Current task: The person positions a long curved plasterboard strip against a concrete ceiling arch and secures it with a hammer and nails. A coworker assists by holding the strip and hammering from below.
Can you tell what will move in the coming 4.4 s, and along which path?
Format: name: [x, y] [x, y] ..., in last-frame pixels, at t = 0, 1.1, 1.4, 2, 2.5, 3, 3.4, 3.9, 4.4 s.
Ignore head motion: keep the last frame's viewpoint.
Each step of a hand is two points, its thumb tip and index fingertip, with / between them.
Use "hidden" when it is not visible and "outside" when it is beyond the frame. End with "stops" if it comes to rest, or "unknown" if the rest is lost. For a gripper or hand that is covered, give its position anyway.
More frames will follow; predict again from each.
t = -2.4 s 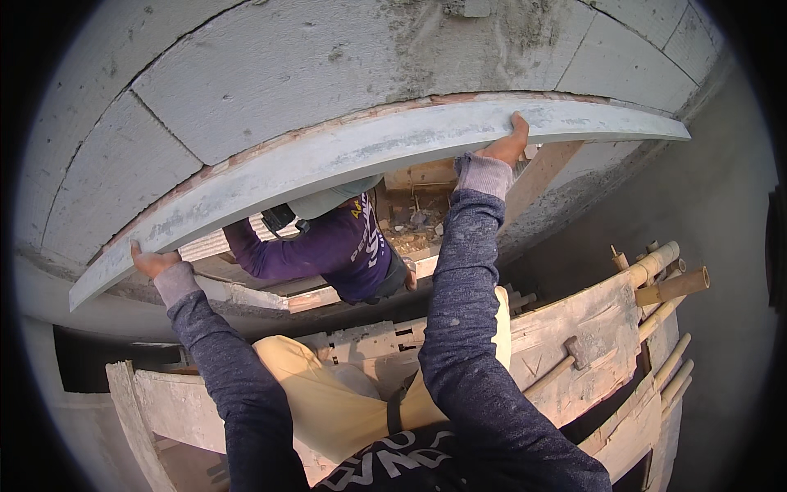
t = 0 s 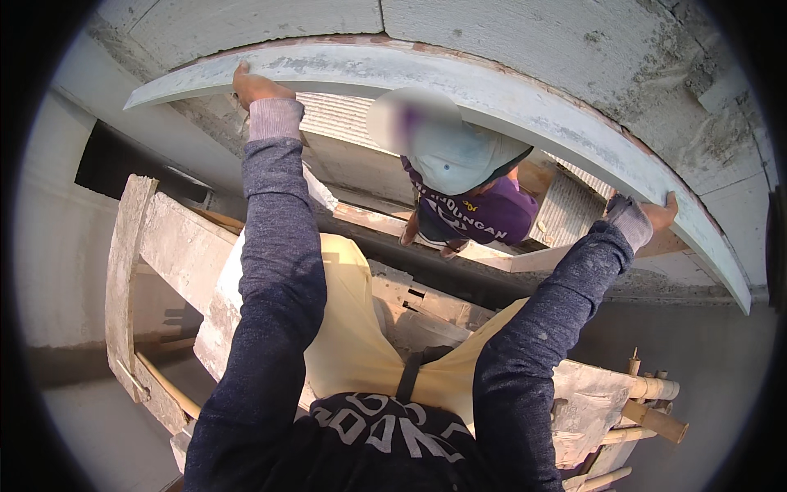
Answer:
long pale blue-grey strip: [461, 84] [489, 93] [479, 91] [497, 99] [486, 92] [507, 94] [522, 103] [525, 105] [519, 101]
left hand: [245, 64]/[255, 78] [247, 59]/[258, 63] [243, 64]/[256, 60] [248, 61]/[256, 62] [239, 63]/[246, 65] [230, 62]/[240, 62] [229, 62]/[239, 63] [234, 61]/[244, 64] [227, 61]/[236, 63]

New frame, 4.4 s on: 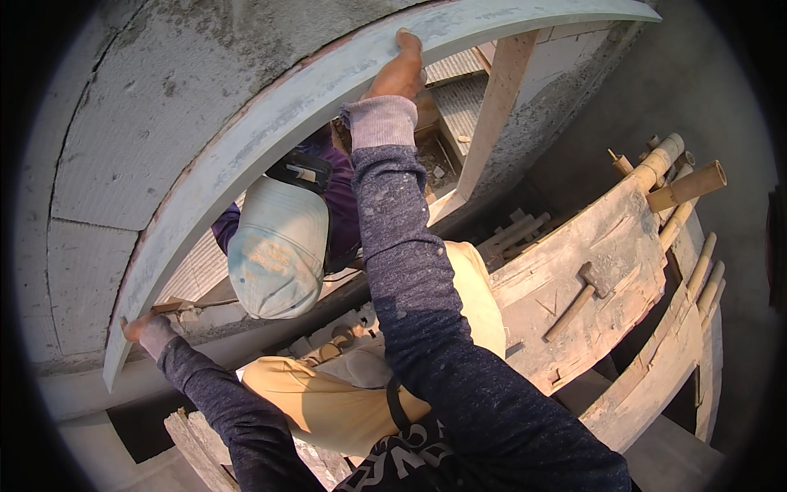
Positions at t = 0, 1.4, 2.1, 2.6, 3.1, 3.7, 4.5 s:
long pale blue-grey strip: [256, 138] [255, 139] [257, 143] [255, 143] [258, 145] [258, 158] [259, 155]

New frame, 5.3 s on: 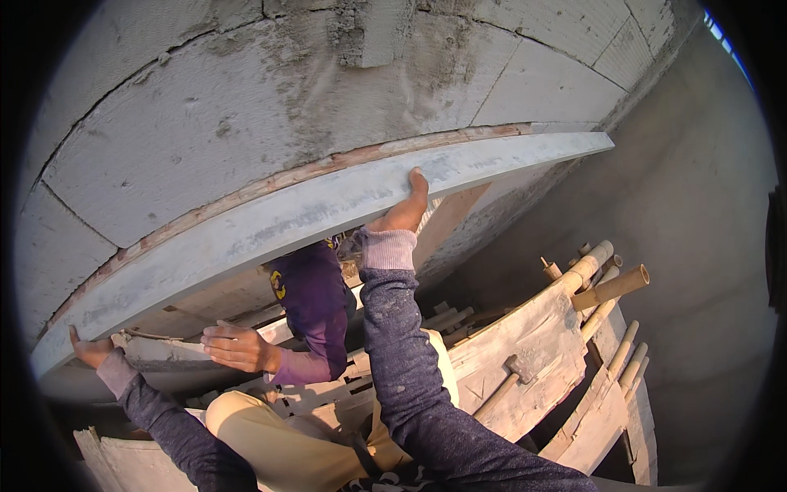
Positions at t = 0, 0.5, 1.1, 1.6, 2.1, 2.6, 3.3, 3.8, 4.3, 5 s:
long pale blue-grey strip: [273, 223] [269, 225] [275, 220] [268, 218] [267, 217] [265, 214] [261, 213] [255, 206] [248, 202] [244, 203]
left hand: [76, 321]/[76, 314] [84, 324]/[72, 323] [88, 321]/[72, 319] [85, 320]/[70, 318] [67, 322]/[71, 311] [83, 319]/[65, 317] [67, 316]/[68, 309] [69, 317]/[75, 298] [71, 299]/[80, 285] [71, 300]/[79, 288]
right hand: [418, 169]/[400, 160] [413, 168]/[398, 161] [417, 168]/[398, 160] [416, 168]/[399, 161] [416, 166]/[398, 159] [414, 166]/[395, 160] [413, 165]/[394, 160] [405, 161]/[388, 167] [397, 159]/[379, 174] [397, 158]/[379, 174]

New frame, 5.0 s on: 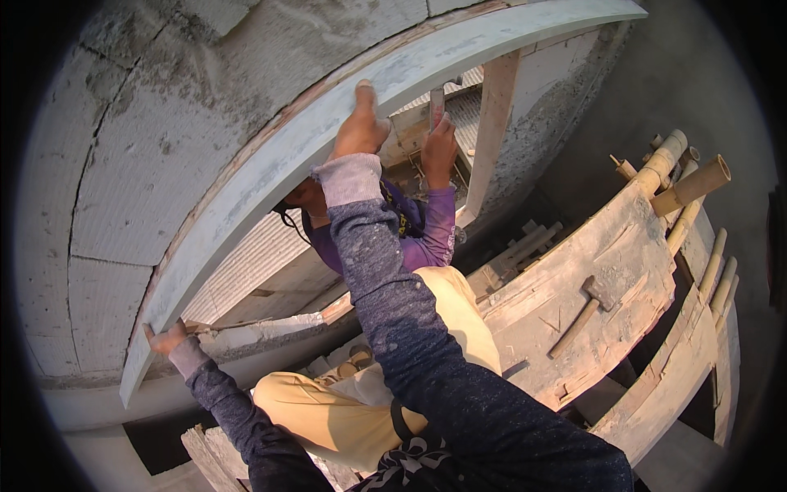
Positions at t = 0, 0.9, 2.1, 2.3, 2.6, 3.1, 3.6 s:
left hand: [141, 322]/[149, 308] [142, 318]/[151, 306] [149, 315]/[156, 300] [147, 318]/[152, 303] [146, 319]/[153, 304] [171, 310]/[149, 313] [165, 315]/[139, 316]
right hand: [365, 83]/[369, 105] [368, 84]/[378, 111] [377, 94]/[376, 110] [374, 93]/[374, 109] [372, 92]/[376, 112] [377, 82]/[370, 92] [352, 73]/[368, 82]

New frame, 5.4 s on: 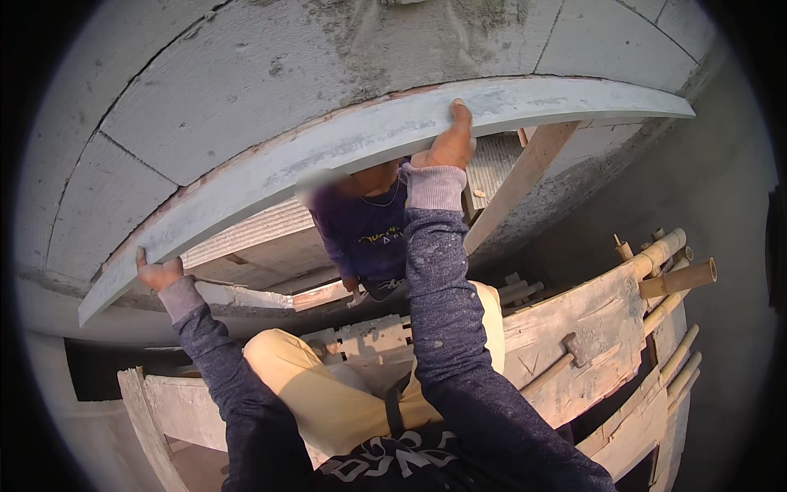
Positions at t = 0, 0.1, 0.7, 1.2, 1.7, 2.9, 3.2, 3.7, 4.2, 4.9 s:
long pale blue-grey strip: [307, 157] [300, 150] [249, 180] [238, 185] [245, 182] [379, 271] [397, 341] [354, 363] [303, 373] [263, 346]
left hand: [141, 249]/[144, 238] [143, 241]/[147, 227] [145, 238]/[147, 223] [147, 238]/[152, 222] [149, 235]/[154, 220] [191, 321]/[198, 303] [238, 359]/[249, 343] [259, 369]/[266, 359] [269, 377]/[279, 368] [199, 311]/[215, 296]
right hand: [458, 100]/[445, 104] [467, 97]/[453, 97] [480, 92]/[475, 92] [480, 91]/[477, 93] [486, 90]/[482, 90] [492, 244]/[475, 235] [490, 325]/[473, 328] [497, 312]/[505, 300] [339, 210]/[346, 177] [224, 302]/[222, 294]

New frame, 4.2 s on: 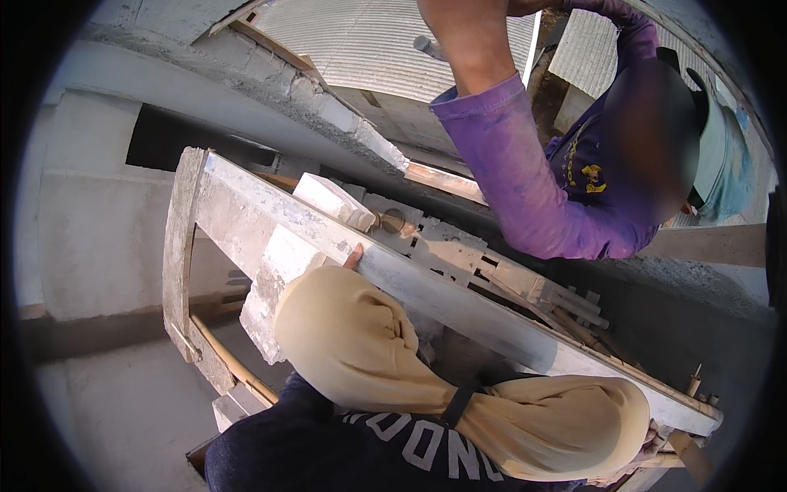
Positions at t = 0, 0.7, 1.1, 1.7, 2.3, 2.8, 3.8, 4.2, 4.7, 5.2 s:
long pale blue-grey strip: [430, 296] [370, 246] stops
red and silver claw hammer: [430, 48] [430, 48] [387, 109] [367, 212] [390, 167] [381, 104] [426, 87] [406, 85] [406, 76] [404, 110]
small metal nail: hidden [385, 144] [238, 145] [169, 85] [257, 6] [251, 10] [257, 1] [253, 5] [258, 6] [246, 32]
left hand: [360, 247]/[377, 242] [355, 133]/[386, 125] [236, 155]/[259, 139] [182, 89]/[199, 78] [240, 9]/[250, 6] [251, 2]/outside [255, 1]/outside [252, 6]/outside [252, 8]/outside [251, 34]/[264, 26]
right hand: [690, 194]/[719, 173] [411, 146]/[412, 131] [394, 89]/[380, 73] [305, 238]/[299, 225] [389, 129]/[382, 139] [392, 80]/[381, 87] [430, 66]/[423, 70] [415, 65]/[405, 72] [420, 49]/[408, 54] [403, 84]/[400, 93]

